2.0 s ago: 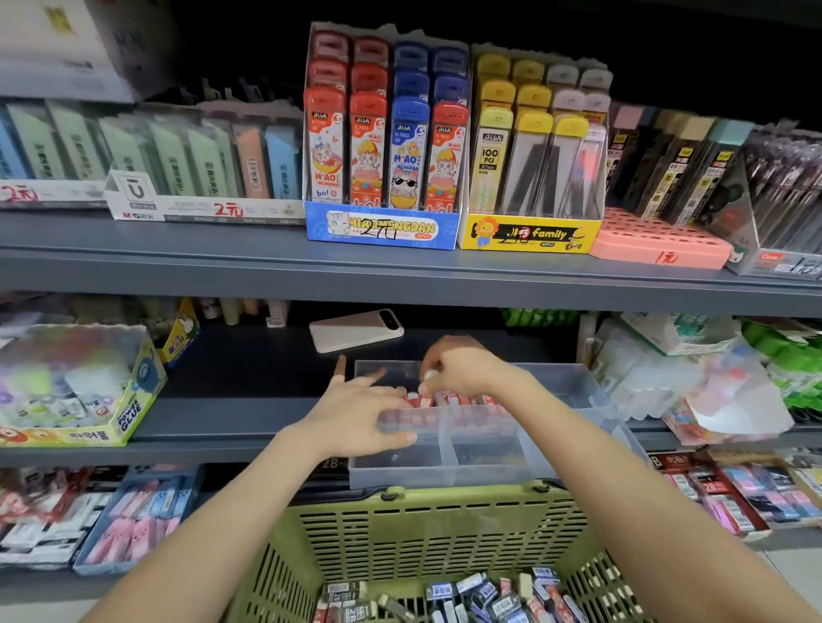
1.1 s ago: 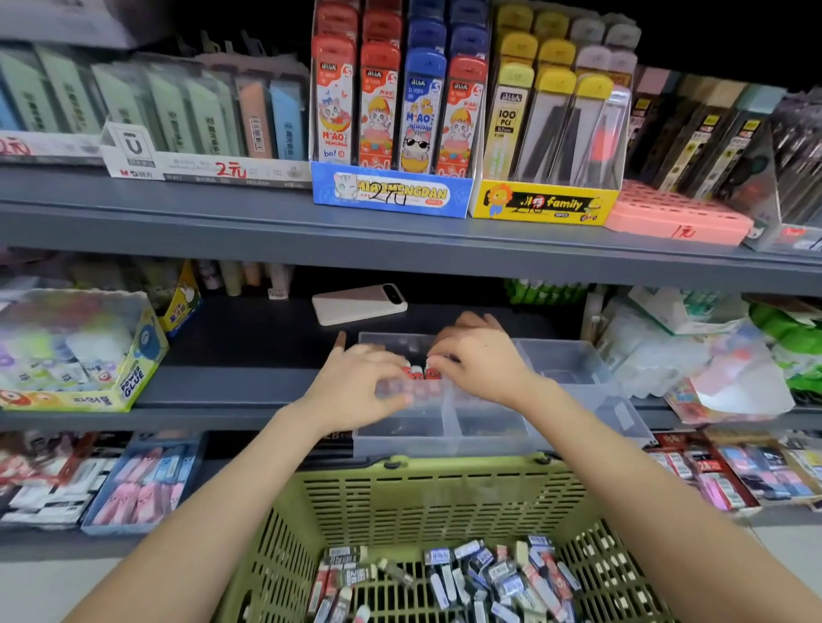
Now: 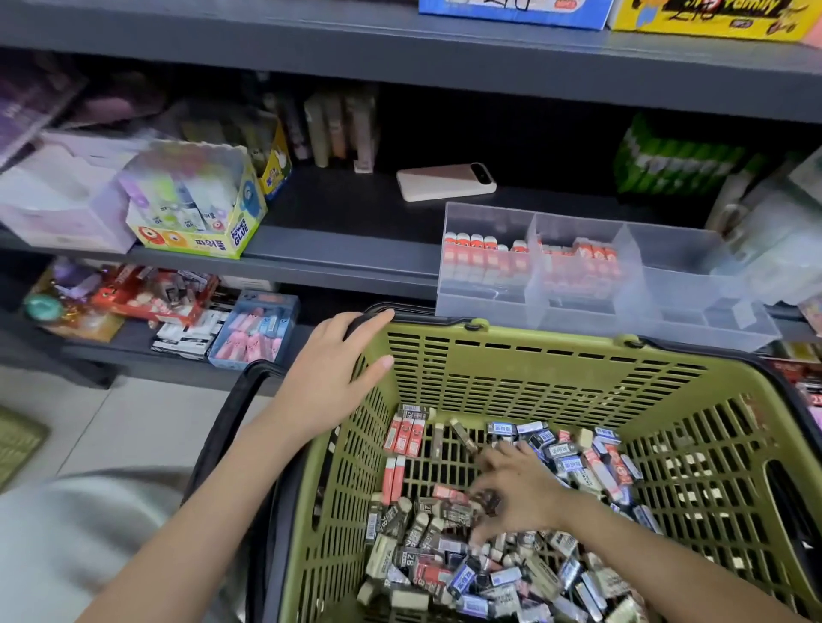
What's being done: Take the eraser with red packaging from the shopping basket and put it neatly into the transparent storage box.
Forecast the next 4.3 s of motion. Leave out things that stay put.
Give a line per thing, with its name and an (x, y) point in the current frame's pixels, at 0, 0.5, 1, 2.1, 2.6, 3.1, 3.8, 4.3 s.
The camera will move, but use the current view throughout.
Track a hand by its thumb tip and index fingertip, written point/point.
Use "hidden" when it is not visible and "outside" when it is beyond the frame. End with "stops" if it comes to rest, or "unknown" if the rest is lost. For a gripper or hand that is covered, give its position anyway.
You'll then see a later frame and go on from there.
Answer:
first bunch of red-sleeved erasers: (406, 435) (406, 435) (398, 428) (377, 384) (365, 405) (420, 455) (378, 445) (359, 450)
red-sleeved eraser: (448, 493) (448, 493) (448, 493) (448, 493) (448, 493) (448, 493) (442, 488) (443, 452)
left hand: (389, 352)/(390, 303) (389, 351)/(390, 304) (385, 350)/(387, 305) (383, 335)/(389, 332) (384, 336)/(386, 338) (459, 367)/(473, 408) (425, 395)/(409, 400) (410, 396)/(398, 399)
right hand: (469, 536)/(464, 492) (394, 429)/(404, 442) (389, 430)/(393, 427) (403, 451)/(394, 436) (382, 490)/(387, 478) (429, 423)/(436, 385) (430, 494)/(452, 486) (432, 459)/(430, 452)

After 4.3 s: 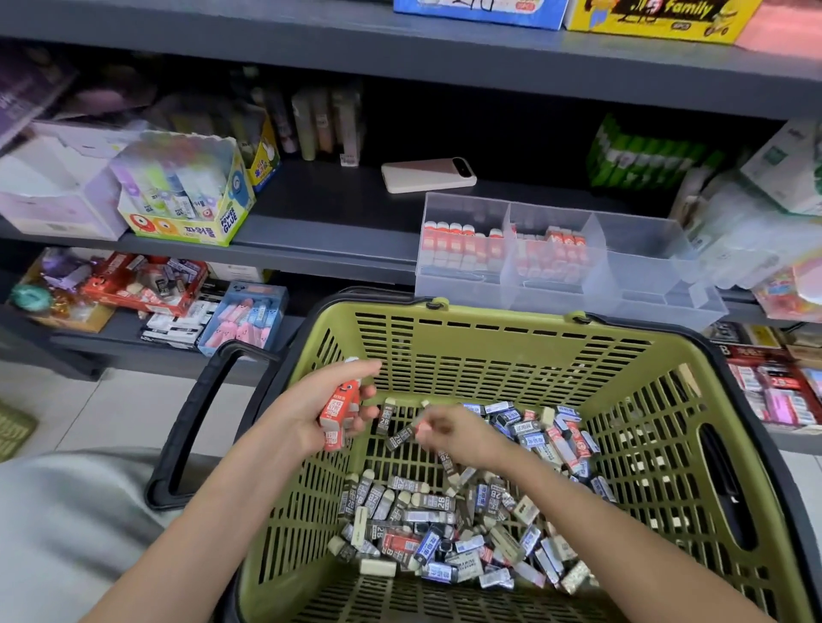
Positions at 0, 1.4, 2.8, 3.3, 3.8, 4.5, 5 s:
first bunch of red-sleeved erasers: (339, 412) (373, 264) (372, 262) (372, 259) (390, 268) (374, 259) (372, 255)
red-sleeved eraser: (423, 428) (488, 229) hidden hidden hidden hidden hidden
red-sleeved eraser: hidden hidden (454, 200) (429, 230) (428, 227) stops
red-sleeved eraser: hidden hidden hidden hidden (415, 217) (447, 229) (440, 228)
left hand: (389, 369)/(379, 375) (386, 210)/(401, 221) (368, 220)/(382, 224) (367, 208)/(377, 220) (392, 202)/(406, 218) (374, 222)/(378, 212) (369, 221)/(370, 200)
right hand: (413, 434)/(411, 430) (485, 225)/(479, 217) (450, 203)/(451, 209) (443, 230)/(453, 235) (421, 207)/(419, 212) (448, 221)/(453, 227) (444, 211)/(450, 215)

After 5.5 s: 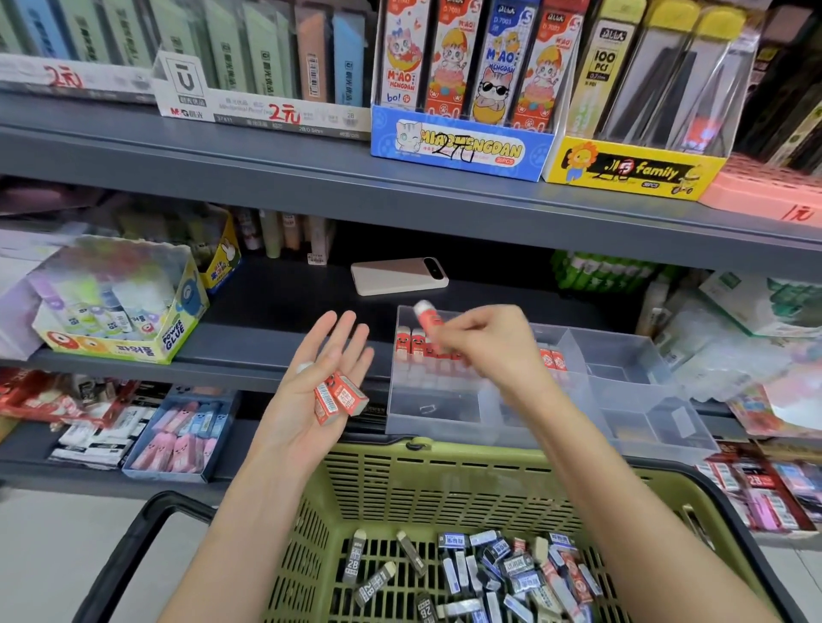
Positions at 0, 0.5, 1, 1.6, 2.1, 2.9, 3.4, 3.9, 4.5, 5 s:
first bunch of red-sleeved erasers: (338, 397) (350, 397) (340, 400) (339, 394) (354, 373) (475, 335) (456, 353) stops
red-sleeved eraser: (430, 321) (430, 345) stops
red-sleeved eraser: hidden hidden (369, 388) (448, 345) hidden hidden hidden (446, 348) stops
left hand: (344, 348)/(343, 313) (356, 350)/(357, 320) (352, 344)/(359, 322) (336, 366)/(345, 357) (343, 339)/(360, 337) (467, 359)/(471, 347) (458, 362)/(469, 352) (382, 366)/(388, 358) (343, 502)/(344, 495) (395, 531)/(400, 513)
right hand: (418, 321)/(430, 349) (439, 347)/(456, 345) (372, 393)/(381, 410) (456, 340)/(472, 333) (403, 337)/(411, 370) (466, 319)/(476, 310) (459, 335)/(459, 336) (459, 461)/(456, 458) outside outside

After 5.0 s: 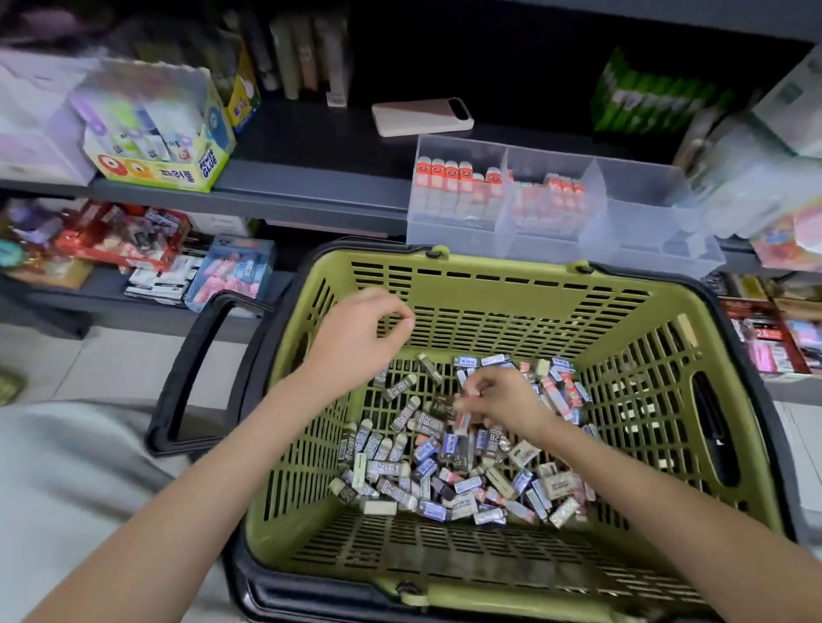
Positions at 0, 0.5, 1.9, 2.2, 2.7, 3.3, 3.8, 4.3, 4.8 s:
second bunch of red-sleeved erasers: hidden (438, 382) (423, 377) (386, 352) (391, 350) (403, 363) (440, 405) (430, 389) (457, 411)
left hand: (413, 319)/(418, 311) (449, 334)/(453, 327) (463, 351)/(460, 359) (408, 322)/(396, 306) (414, 315)/(414, 310) (428, 334)/(427, 330) (482, 364)/(472, 374) (470, 371)/(463, 364) (494, 380)/(485, 377)
right hand: (452, 409)/(468, 406) (461, 459)/(467, 477) (440, 380)/(431, 353) (411, 449)/(413, 435) (444, 481)/(428, 460) (445, 477)/(443, 464) (452, 398)/(445, 391) (541, 397)/(555, 382) (496, 386)/(501, 393)

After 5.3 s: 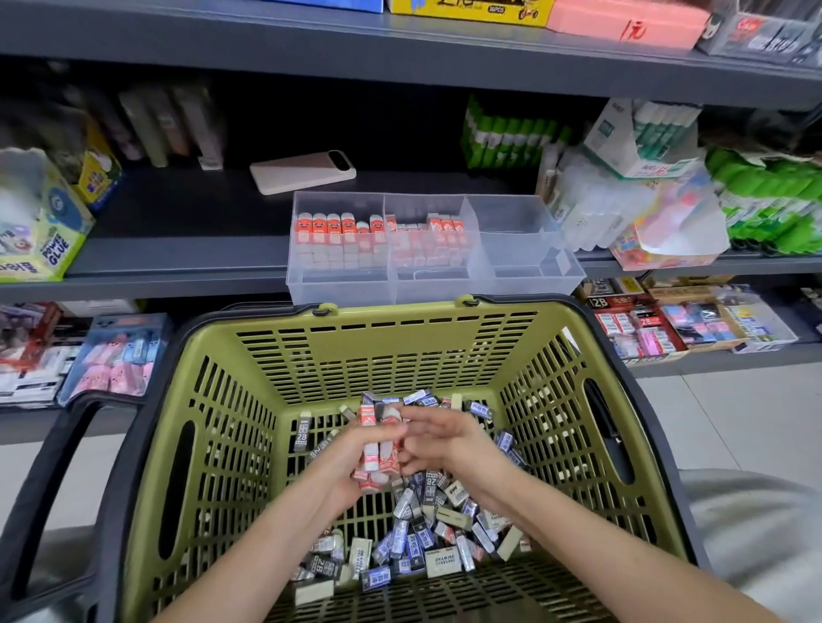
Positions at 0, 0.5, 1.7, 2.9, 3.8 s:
second bunch of red-sleeved erasers: (378, 450) (366, 439) (310, 287) (316, 232) (326, 233)
left hand: (416, 439)/(414, 435) (395, 427)/(390, 413) (350, 271)/(333, 247) (337, 198)/(330, 202) (352, 184)/(350, 202)
right hand: (402, 447)/(394, 414) (449, 425)/(432, 400) (430, 180)/(452, 185) (374, 174)/(367, 197) (416, 215)/(420, 213)

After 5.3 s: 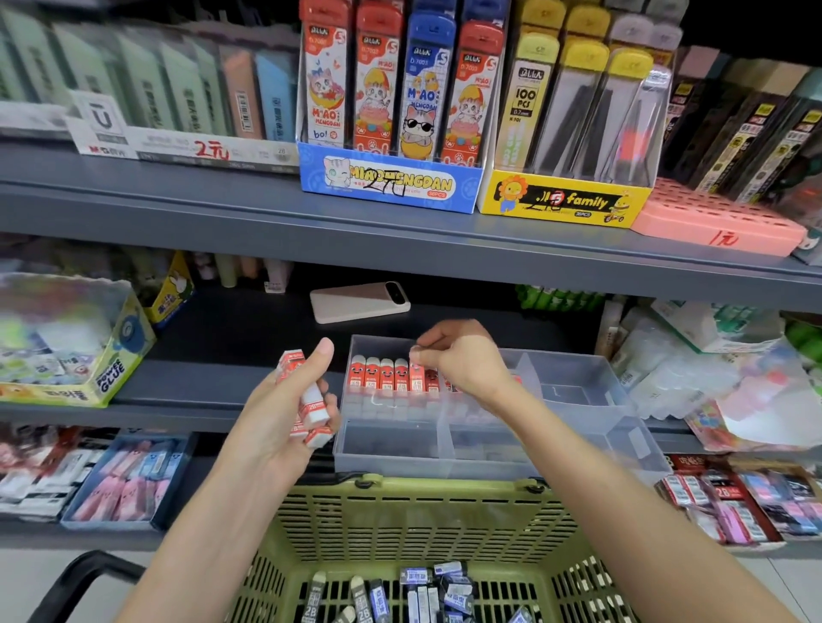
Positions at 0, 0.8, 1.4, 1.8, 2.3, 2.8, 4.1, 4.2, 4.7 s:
second bunch of red-sleeved erasers: (307, 401) (381, 405) (410, 391) (390, 403) (410, 371) (448, 361) (418, 348) (414, 341) (382, 377)
red-sleeved eraser: (417, 372) hidden hidden (435, 377) stops
red-sleeved eraser: hidden hidden (490, 361) (475, 371) (472, 372) (487, 363) hidden hidden hidden
left hand: (336, 343)/(323, 363) (400, 361)/(408, 364) (434, 346)/(440, 355) (412, 361)/(418, 364) (443, 371)/(442, 374) (476, 378)/(442, 364) (407, 280)/(425, 309) (400, 278)/(424, 308) (378, 331)/(397, 324)
right hand: (407, 352)/(415, 348) (386, 387)/(392, 369) (483, 359)/(492, 337) (465, 374)/(473, 359) (464, 381)/(468, 364) (478, 358)/(494, 342) (441, 351)/(438, 364) (419, 356)/(423, 361) (470, 341)/(483, 376)

